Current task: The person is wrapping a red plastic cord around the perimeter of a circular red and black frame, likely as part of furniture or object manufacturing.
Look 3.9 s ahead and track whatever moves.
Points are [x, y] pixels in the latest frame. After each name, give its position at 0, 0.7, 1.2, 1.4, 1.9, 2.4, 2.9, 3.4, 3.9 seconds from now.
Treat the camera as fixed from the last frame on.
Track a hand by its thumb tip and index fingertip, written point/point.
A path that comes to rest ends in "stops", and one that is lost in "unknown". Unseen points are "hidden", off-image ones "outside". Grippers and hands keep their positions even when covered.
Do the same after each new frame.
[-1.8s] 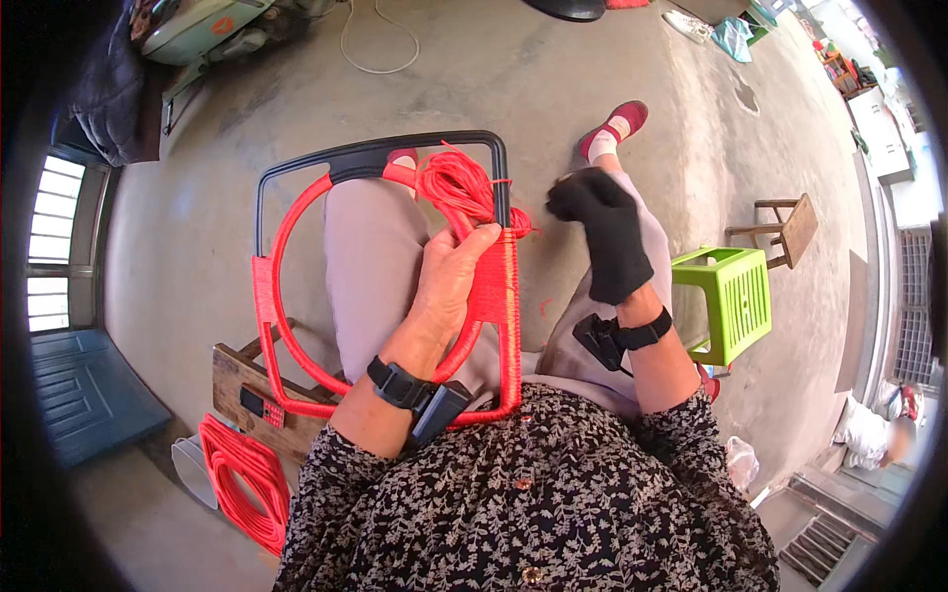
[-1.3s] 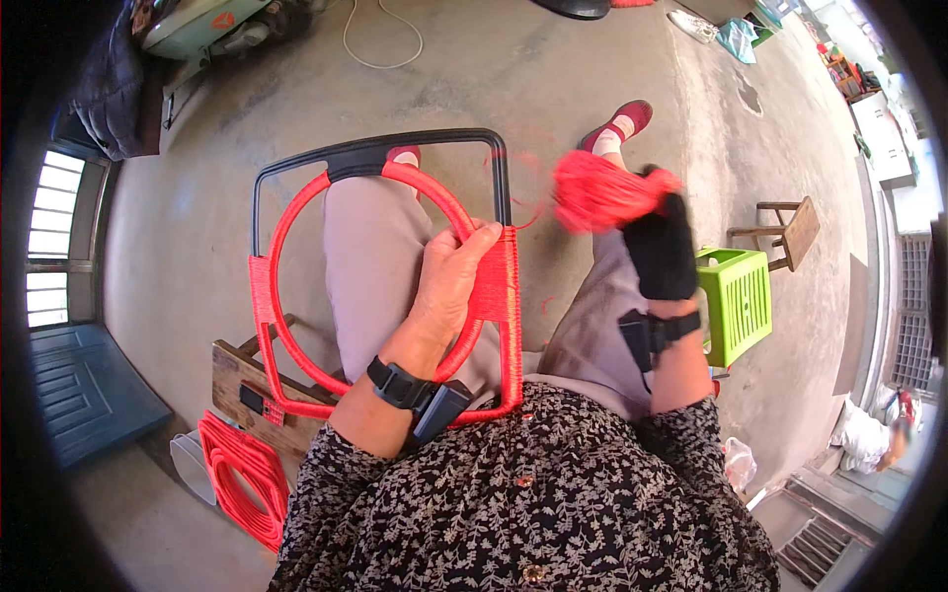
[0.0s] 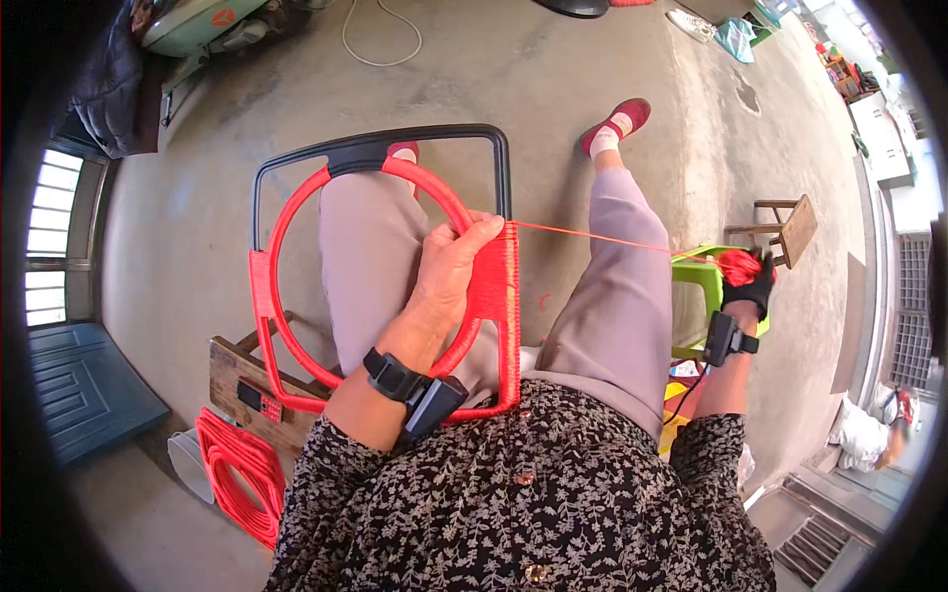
bundle of red plastic cord: [736, 268] [472, 189] [514, 174] [594, 235] [610, 247] [593, 262] [712, 259] [560, 260] [550, 236]
right hand: [769, 255]/[754, 246] [492, 219]/[487, 182] [529, 169]/[537, 140] [601, 240]/[609, 217] [606, 214]/[592, 194] [578, 232]/[567, 220] [701, 261]/[713, 246] [550, 227]/[532, 230] [521, 206]/[524, 215]

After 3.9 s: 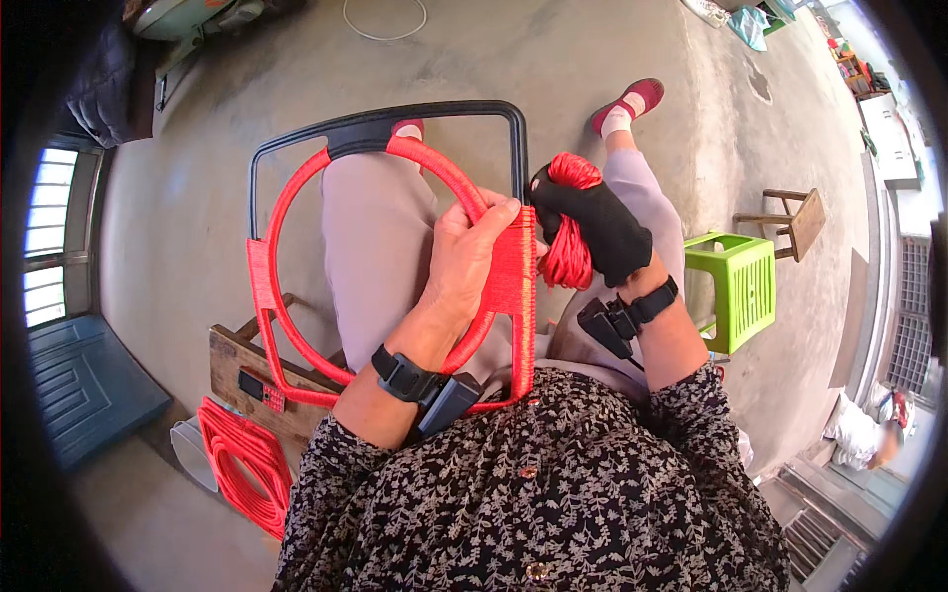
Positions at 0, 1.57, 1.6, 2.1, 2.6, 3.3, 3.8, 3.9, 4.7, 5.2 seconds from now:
red and black frame with inner ring: [388, 252] [391, 252] [390, 252] [393, 250] [380, 231] [395, 257] [571, 184] [630, 186] [562, 211] [536, 159]
bundle of red plastic cord: [569, 222] [566, 239] [565, 239] [619, 246] [679, 300] [675, 305] [663, 301] [666, 301] [682, 300] [673, 287]
left hand: [509, 201]/[511, 207] [500, 230]/[496, 194] [501, 230]/[497, 194] [522, 208]/[520, 209] [485, 210]/[483, 216] [497, 249]/[498, 258] [627, 259]/[610, 221] [657, 308]/[642, 218] [537, 308]/[527, 179] [537, 252]/[528, 198]
right hand: [539, 189]/[541, 198] [530, 210]/[534, 224] [529, 211]/[533, 224] [614, 200]/[601, 198] [672, 268]/[676, 260] [668, 274]/[674, 266] [672, 272]/[671, 273] [676, 273]/[674, 274] [685, 269]/[687, 263] [678, 259]/[686, 254]

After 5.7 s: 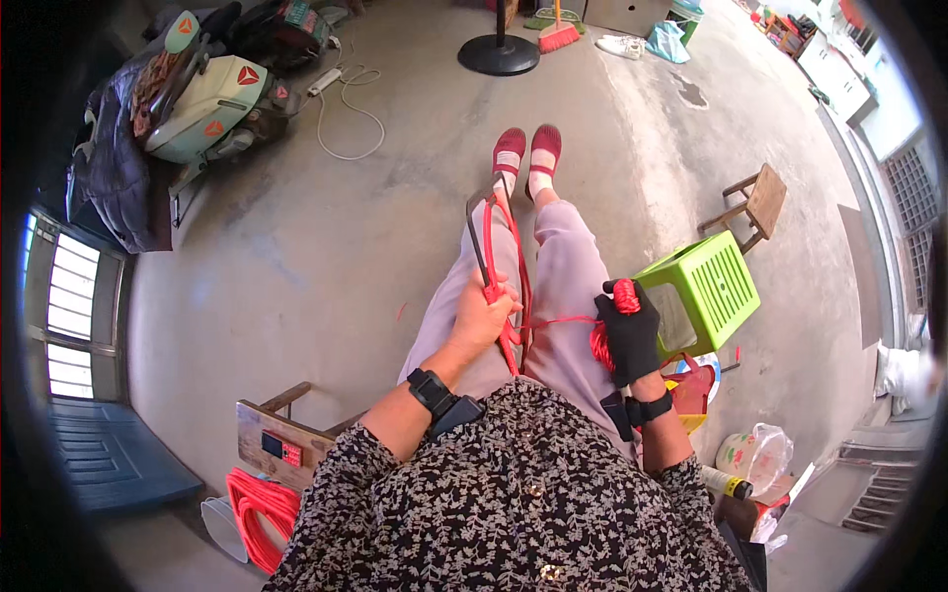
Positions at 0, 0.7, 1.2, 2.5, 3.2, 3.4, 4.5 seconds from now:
bundle of red plastic cord: [613, 323] [617, 323] [616, 323] [381, 277] [491, 266] [566, 234] [517, 314]
left hand: [505, 292]/[504, 278] [382, 264]/[339, 140] [271, 318]/[262, 227] [356, 280]/[379, 236] [486, 283]/[486, 267] [459, 270]/[458, 256] [412, 406]/[423, 416]
right hand: [604, 299]/[611, 291] [602, 301]/[609, 292] [601, 301]/[606, 292] [583, 231]/[577, 227] [504, 272]/[499, 245] [594, 215]/[570, 196] [498, 314]/[506, 290]

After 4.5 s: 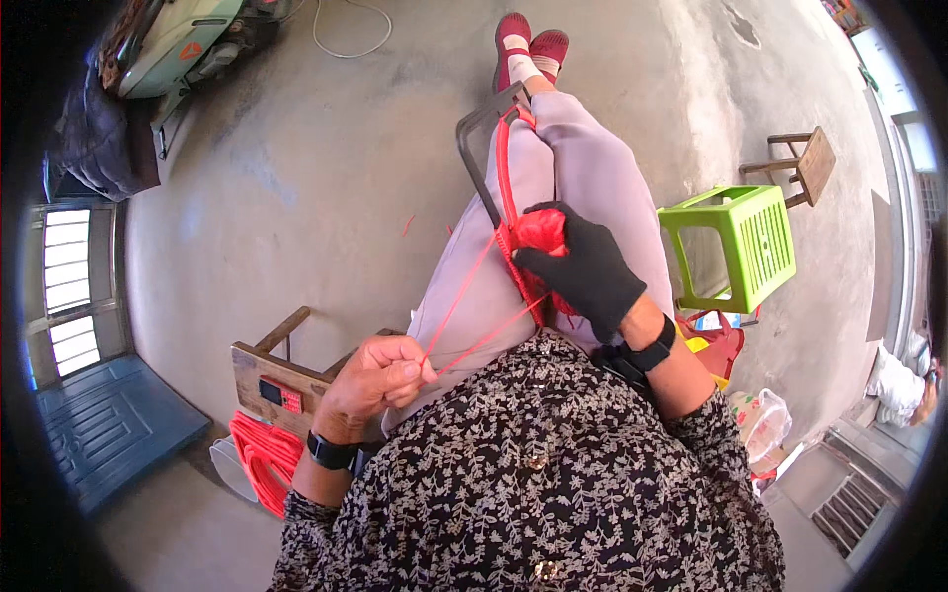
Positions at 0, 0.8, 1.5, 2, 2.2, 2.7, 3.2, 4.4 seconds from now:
bundle of red plastic cord: [545, 252] [531, 190] [320, 290] [493, 249] [409, 169] [511, 200] [632, 359] [516, 177]
left hand: [413, 364]/[426, 374] [512, 198]/[520, 177] [270, 253]/[311, 244] [522, 235]/[504, 222] [410, 178]/[401, 143] [500, 200]/[511, 186] [443, 173]/[470, 205] [506, 186]/[520, 171]
right hand: [523, 251]/[533, 220] [547, 215]/[552, 152] [584, 375]/[578, 353] [621, 403]/[614, 394] [671, 167]/[657, 146] [533, 192]/[530, 165] [662, 405]/[588, 328] [523, 207]/[518, 140]

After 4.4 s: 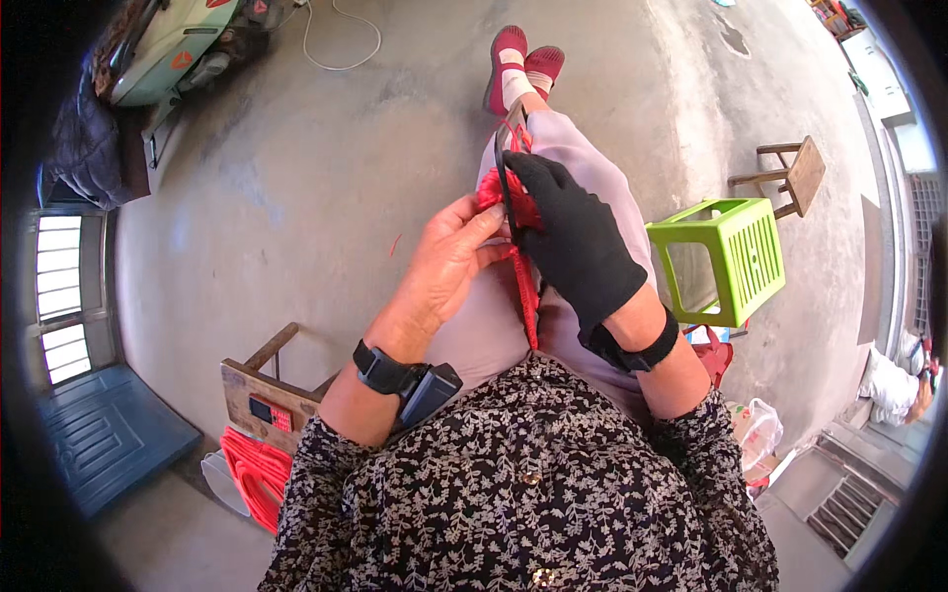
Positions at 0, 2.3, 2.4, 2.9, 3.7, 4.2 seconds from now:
bundle of red plastic cord: [508, 200] [645, 322] [596, 281] [712, 224] [410, 163] [253, 272]
left hand: [498, 209]/[512, 193] [450, 207]/[489, 248] [428, 226]/[463, 254] [430, 317]/[443, 343] [360, 155]/[388, 133] [218, 236]/[231, 217]
right hand: [515, 230]/[510, 164] [704, 261]/[631, 244] [615, 234]/[573, 236] [735, 198]/[701, 179] [543, 207]/[574, 121] [568, 360]/[556, 349]

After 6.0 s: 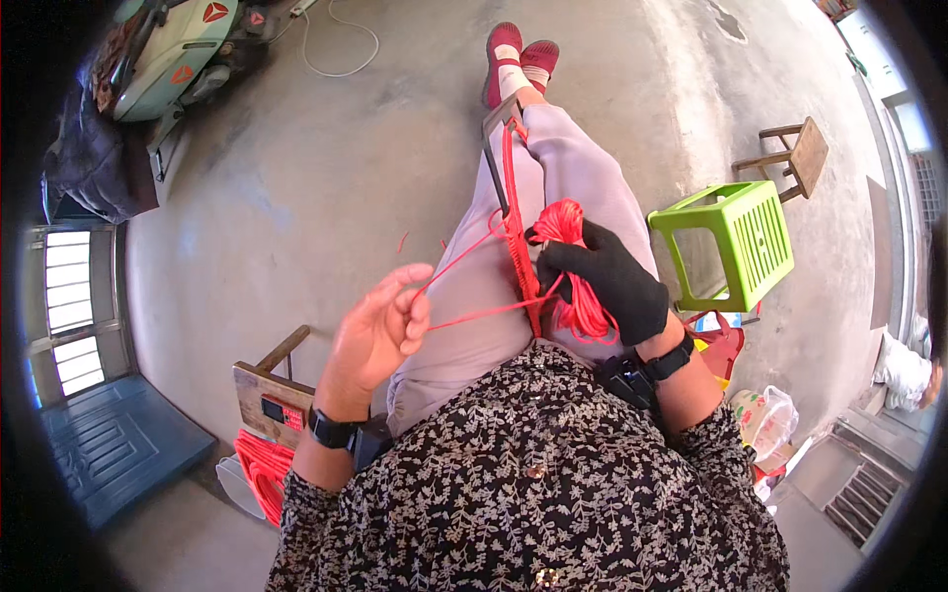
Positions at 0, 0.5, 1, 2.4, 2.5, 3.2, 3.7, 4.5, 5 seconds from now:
bundle of red plastic cord: [572, 269] [560, 255] [558, 272] [496, 194] [494, 195] [315, 283] [427, 252] [265, 178] [503, 186]
left hand: [388, 277]/[424, 282] [427, 282]/[438, 268] [493, 232]/[493, 225] [485, 207]/[496, 184] [482, 206]/[493, 184] [283, 245]/[304, 236] [446, 222]/[432, 209] [298, 185]/[251, 173] [488, 206]/[481, 180]
right hand: [549, 246]/[539, 241] [532, 239]/[531, 231] [536, 254]/[528, 249] [522, 221]/[511, 163] [517, 224]/[507, 163] [551, 332]/[543, 325] [590, 293]/[577, 284] [556, 160]/[545, 157] [515, 210]/[515, 177]

